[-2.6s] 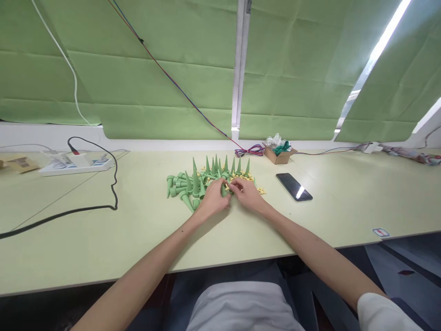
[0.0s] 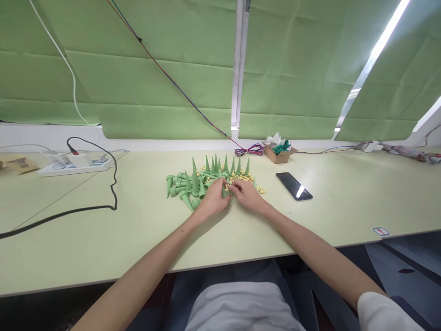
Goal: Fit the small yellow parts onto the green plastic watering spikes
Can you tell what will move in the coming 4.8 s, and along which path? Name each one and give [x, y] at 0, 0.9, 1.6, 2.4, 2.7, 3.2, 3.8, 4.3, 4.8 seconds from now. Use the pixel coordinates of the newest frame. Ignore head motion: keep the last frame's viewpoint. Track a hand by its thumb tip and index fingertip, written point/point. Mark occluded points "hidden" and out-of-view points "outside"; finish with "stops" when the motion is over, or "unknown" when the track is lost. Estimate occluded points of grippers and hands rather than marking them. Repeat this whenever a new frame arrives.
right hand: [229, 185]/[236, 194] [231, 180]/[236, 191] [230, 187]/[231, 189] [231, 181]/[237, 194] [231, 180]/[233, 189] [230, 183]/[234, 190] [229, 184]/[229, 188] stops

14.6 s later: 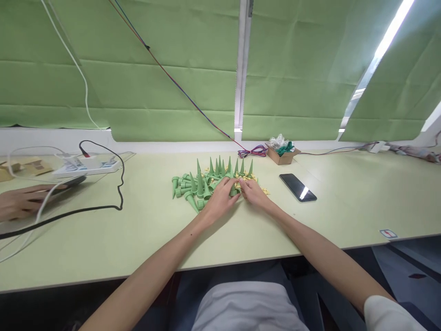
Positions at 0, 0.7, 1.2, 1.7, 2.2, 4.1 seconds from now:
green plastic watering spike: [234, 190] [237, 192] [244, 187] [247, 181] [246, 158] [236, 164]
left hand: [239, 193]/[241, 183] [240, 198]/[246, 186] [243, 201]/[252, 191] [243, 204]/[246, 209] [243, 203]/[244, 210] [244, 204]/[242, 211]
right hand: [238, 177]/[246, 193] [242, 172]/[242, 182] [247, 171]/[252, 181] [250, 169]/[251, 178] [251, 147]/[249, 153] [231, 155]/[236, 159]

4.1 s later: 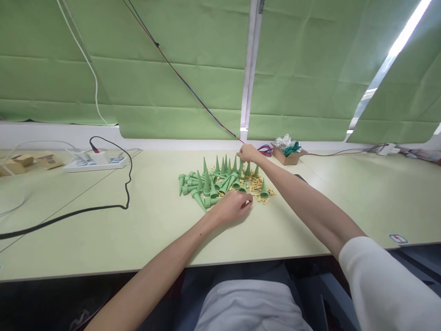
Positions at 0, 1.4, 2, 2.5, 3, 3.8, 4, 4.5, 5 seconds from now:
green plastic watering spike: [181, 183] [181, 183] [181, 183] [181, 179] [181, 176] [179, 161] [196, 153] [253, 183] [256, 190]
left hand: [250, 203]/[248, 210] [249, 202]/[247, 210] [244, 186]/[235, 198] [181, 174]/[180, 171] [189, 179]/[185, 175] [182, 166]/[178, 157] [203, 159]/[197, 150] [250, 190]/[250, 185] [252, 195]/[254, 191]
right hand: [237, 154]/[242, 158] [239, 157]/[241, 155] [241, 160]/[237, 158] [238, 185]/[233, 186] [235, 190]/[231, 192] [236, 191]/[232, 193] [236, 189]/[233, 192] [249, 186]/[242, 182] [249, 177]/[245, 178]

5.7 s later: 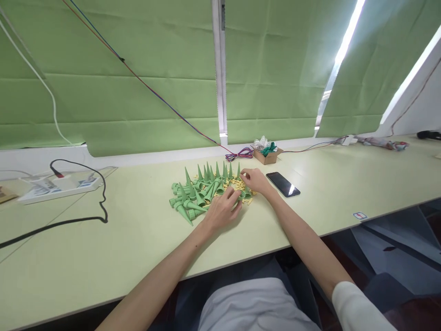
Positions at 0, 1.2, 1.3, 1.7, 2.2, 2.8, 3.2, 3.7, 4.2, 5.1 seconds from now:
green plastic watering spike: [245, 195] [239, 192] [240, 192] [239, 192] [240, 193] [231, 198] stops
small yellow valve part: hidden hidden hidden hidden hidden hidden hidden hidden [254, 189] [233, 180]
left hand: [239, 200]/[240, 197] [239, 197]/[239, 198] [239, 197]/[238, 198] [239, 198]/[239, 200] [242, 197]/[238, 199] [231, 187]/[228, 190] [230, 185]/[230, 183] [228, 182]/[231, 183] [229, 183]/[231, 185] [229, 183]/[228, 188]
right hand: [241, 176]/[240, 178] [239, 189]/[237, 183] [239, 189]/[236, 183] [239, 190]/[235, 183] [238, 186]/[237, 184] [246, 178]/[245, 179] [254, 183]/[252, 186] [253, 192]/[252, 191] [251, 191]/[251, 192] [234, 180]/[236, 185]

